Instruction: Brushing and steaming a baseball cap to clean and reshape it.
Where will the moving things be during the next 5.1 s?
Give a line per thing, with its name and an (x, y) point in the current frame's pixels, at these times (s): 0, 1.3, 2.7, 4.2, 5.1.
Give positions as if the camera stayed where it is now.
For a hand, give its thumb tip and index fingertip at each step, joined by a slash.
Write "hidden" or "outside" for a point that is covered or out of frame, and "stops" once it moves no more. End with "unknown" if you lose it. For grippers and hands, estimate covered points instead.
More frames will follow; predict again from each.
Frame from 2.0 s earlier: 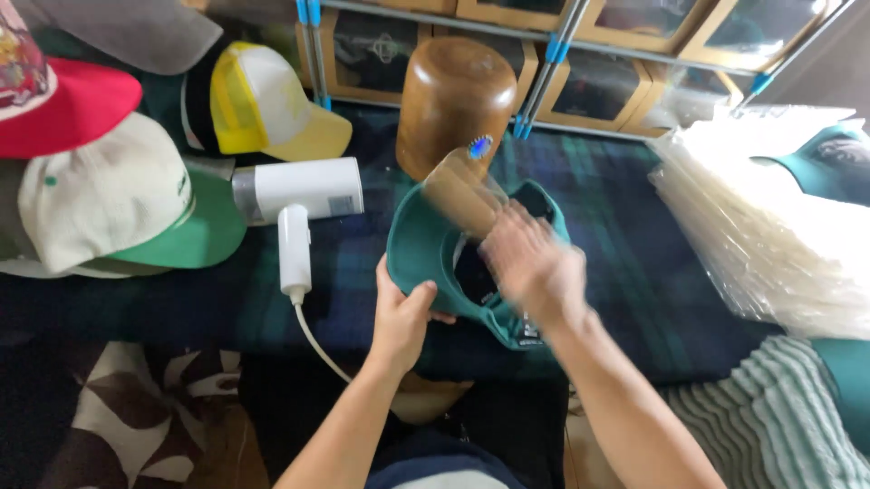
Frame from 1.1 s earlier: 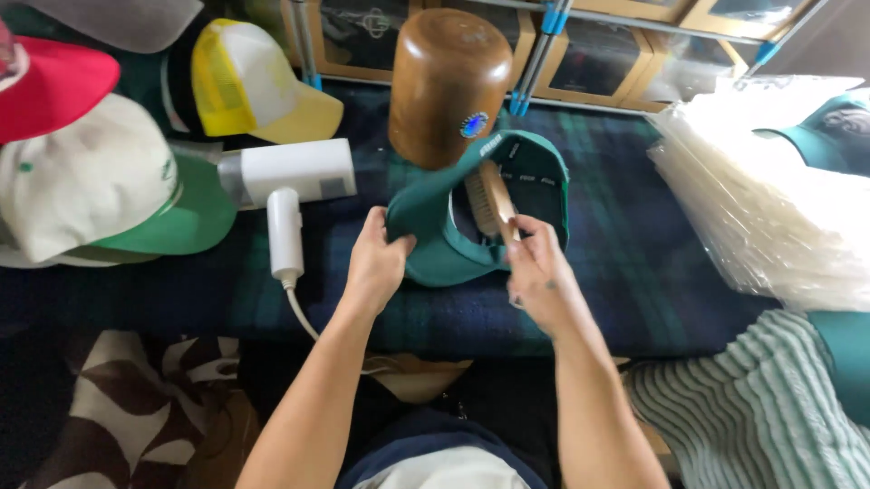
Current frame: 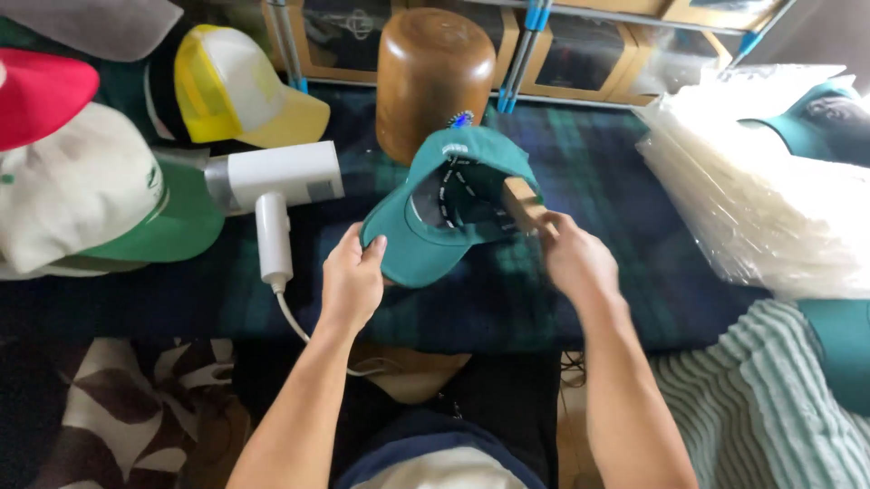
teal baseball cap with eagle logo: (451, 204) (423, 234) (439, 77) (446, 198) (436, 192)
wooden hand brush: (527, 209) (581, 239) stops
left hand: (379, 241)/(384, 230) (345, 185)/(333, 191) (402, 10)/outside (365, 113)/(378, 117) (370, 242)/(364, 221)
right hand: (546, 231)/(550, 219) (488, 182)/(487, 193) (472, 34)/(469, 18) (527, 136)/(508, 140) (485, 243)/(492, 226)

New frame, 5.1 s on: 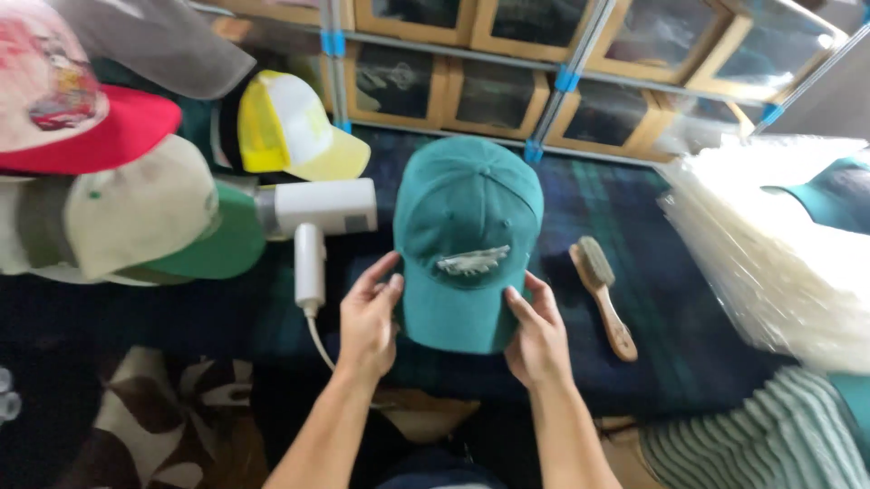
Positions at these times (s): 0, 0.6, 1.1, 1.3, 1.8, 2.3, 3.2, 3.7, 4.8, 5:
wooden hand brush: (601, 292) (601, 292) (599, 286) (598, 284) (551, 236) (563, 245) (566, 190) (551, 253) (523, 146) (494, 139)
left hand: (399, 284)/(395, 264) (426, 146)/(434, 159) (388, 156)/(400, 147) (446, 195)/(430, 155) (437, 185)/(446, 167) (427, 185)/(441, 165) (428, 186)/(436, 159) stops
right hand: (509, 294)/(516, 277) (531, 165)/(515, 169) (551, 208)/(563, 199) (592, 312)/(625, 299) (561, 292)/(571, 272) (572, 303)/(566, 287) (564, 230)/(556, 220) (555, 295)/(552, 277) (553, 171)/(542, 169) (536, 154)/(520, 145)

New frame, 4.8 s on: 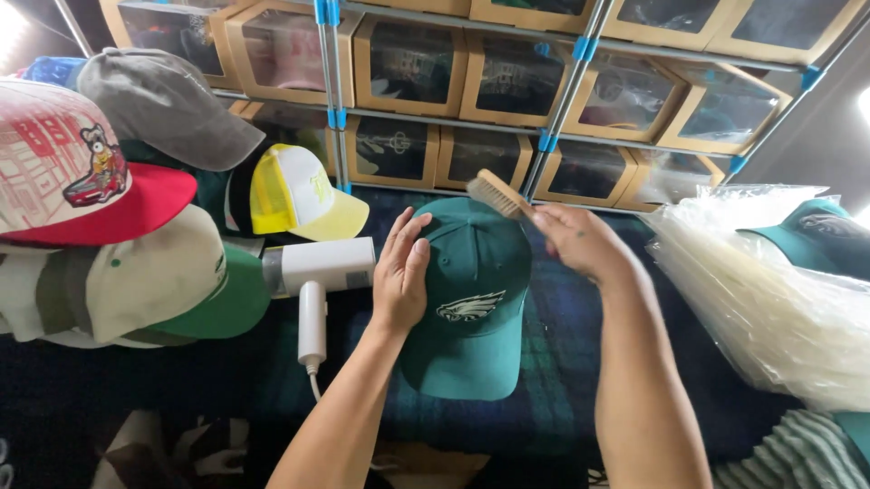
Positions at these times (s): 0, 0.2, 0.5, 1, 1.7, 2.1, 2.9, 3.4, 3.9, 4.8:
wooden hand brush: (508, 200) (480, 197) (501, 205) (536, 217) (556, 276) (508, 200) (560, 273) (548, 301) (491, 215) (570, 299)
right hand: (539, 221)/(528, 219) (521, 208)/(506, 199) (525, 253)/(519, 268) (564, 250)/(560, 224) (565, 314)/(563, 293) (534, 218)/(528, 214) (568, 321)/(573, 299) (539, 348)/(549, 314) (523, 251)/(516, 228) (587, 343)/(590, 351)

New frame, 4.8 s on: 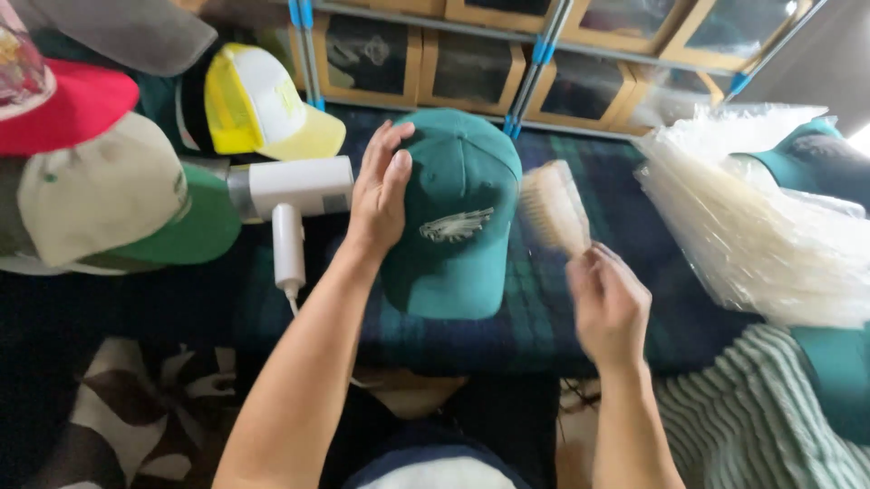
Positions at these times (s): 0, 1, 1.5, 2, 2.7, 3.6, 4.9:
wooden hand brush: (561, 217) (496, 277) (564, 213) (528, 227) (447, 76) (385, 140) (367, 199)
left hand: (401, 154)/(410, 130) (402, 154)/(410, 130) (405, 154)/(411, 129) (408, 154)/(414, 129) (438, 115)/(417, 64) (382, 156)/(374, 152) (366, 218)/(371, 213)
right hand: (575, 261)/(578, 269) (525, 300)/(528, 283) (575, 250)/(583, 238) (535, 246)/(526, 255) (465, 200)/(481, 171) (497, 162)/(494, 167) (496, 119)/(485, 107)

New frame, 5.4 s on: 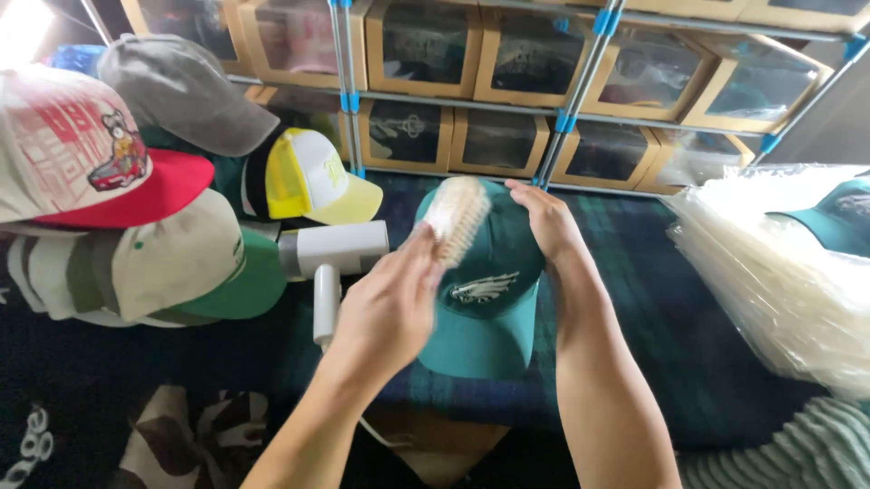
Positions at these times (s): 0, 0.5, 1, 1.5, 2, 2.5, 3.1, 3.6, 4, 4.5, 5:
wooden hand brush: (450, 228) (392, 256) (484, 172) (474, 167) (485, 156) (501, 225) (412, 214) (468, 313) (441, 308) (485, 271) (395, 236)
left hand: (428, 270)/(435, 225) (383, 271)/(383, 290) (452, 175)/(465, 173) (454, 163)/(451, 170) (458, 162)/(462, 167) (460, 263)/(466, 213) (406, 253)/(391, 215) (436, 319)/(445, 296) (413, 312)/(408, 291) (445, 282)/(447, 278) (383, 280)/(386, 271)
right hand: (512, 198)/(499, 188) (525, 191)/(508, 188) (531, 191)/(517, 192) (547, 220)/(548, 216) (536, 212)/(531, 207) (499, 188)/(491, 177) (505, 183)/(491, 180) stops

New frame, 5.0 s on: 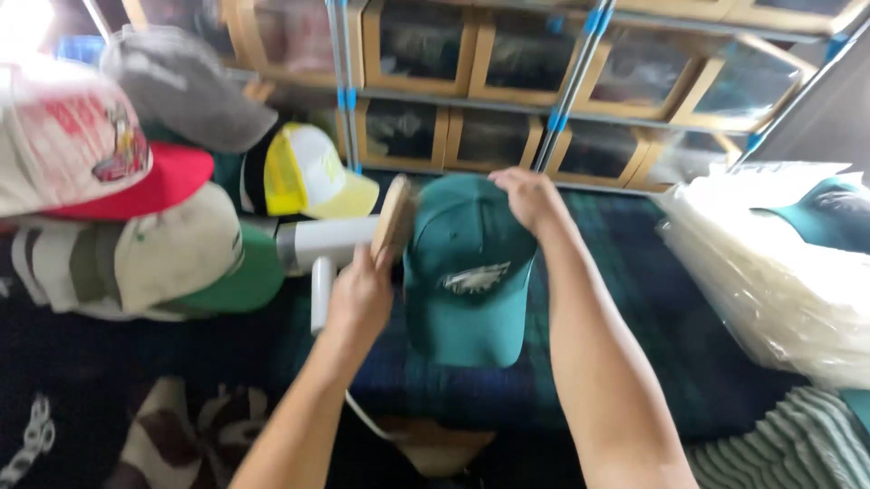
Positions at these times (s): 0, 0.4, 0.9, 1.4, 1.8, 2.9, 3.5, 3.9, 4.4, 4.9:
wooden hand brush: (391, 228) (456, 229) (456, 180) (469, 164) (414, 164) (370, 323) (398, 310) (492, 314) (462, 326) (476, 355)
left hand: (380, 271)/(383, 262) (433, 277)/(437, 238) (435, 202)/(433, 190) (442, 167)/(439, 180) (393, 182)/(390, 193) (356, 370)/(357, 323) (416, 361)/(386, 336) (481, 399)/(459, 359) (438, 359)/(478, 362) (433, 355)/(463, 346)
right hand: (496, 179)/(488, 180) (502, 177)/(486, 183) (497, 175)/(485, 182) (513, 182)/(506, 196) (521, 200)/(507, 207) (507, 193)/(491, 183) (466, 334)/(463, 320) (488, 363)/(474, 358) (489, 338)/(503, 360) (500, 363)/(528, 386)

